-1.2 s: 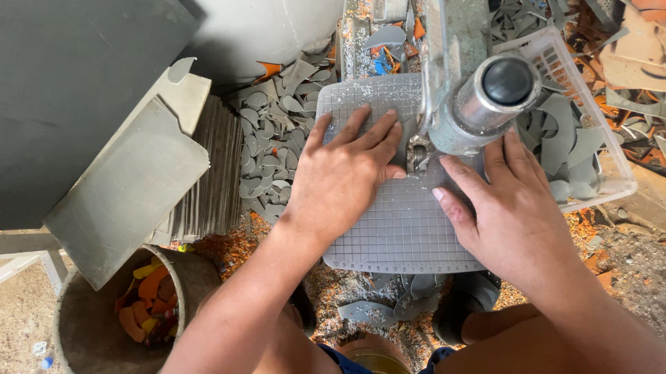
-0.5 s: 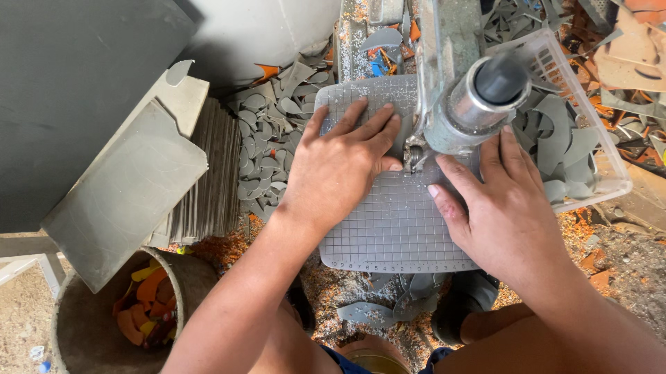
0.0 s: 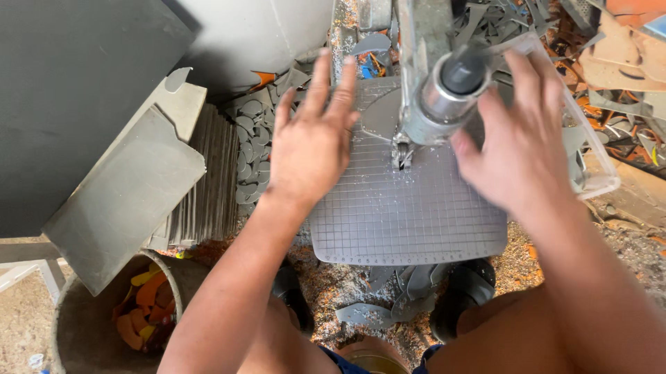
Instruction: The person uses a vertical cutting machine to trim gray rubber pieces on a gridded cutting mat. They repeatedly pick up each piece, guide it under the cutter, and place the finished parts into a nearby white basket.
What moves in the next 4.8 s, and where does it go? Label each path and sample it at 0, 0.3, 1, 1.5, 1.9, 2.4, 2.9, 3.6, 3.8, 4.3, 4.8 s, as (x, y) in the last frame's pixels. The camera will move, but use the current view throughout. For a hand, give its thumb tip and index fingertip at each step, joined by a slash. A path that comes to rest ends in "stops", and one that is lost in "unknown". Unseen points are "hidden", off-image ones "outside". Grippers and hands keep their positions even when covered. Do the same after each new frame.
gray rubber piece: (401, 116) (535, 66) hidden hidden hidden hidden hidden hidden hidden hidden hidden
curved gray rubber piece: hidden hidden hidden (458, 293) (438, 200) (424, 185) (419, 183) (420, 182) (417, 181) (407, 175) (404, 173)
left hand: (355, 119)/(347, 68) (289, 150)/(280, 151) (368, 279)/(366, 268) (414, 322)/(406, 289) (413, 262)/(403, 213) (391, 230)/(384, 207) (388, 226)/(381, 204) (394, 225)/(388, 207) (385, 220)/(383, 203) (353, 203)/(363, 187) (352, 189)/(356, 171)
right hand: (454, 132)/(457, 91) (557, 101)/(582, 76) (634, 163)/(660, 156) (560, 303)/(548, 245) (471, 235)/(461, 197) (445, 214)/(451, 162) (442, 206)/(446, 156) (449, 200)/(442, 154) (441, 202)/(447, 154) (421, 206)/(448, 165) (412, 203)/(446, 168)

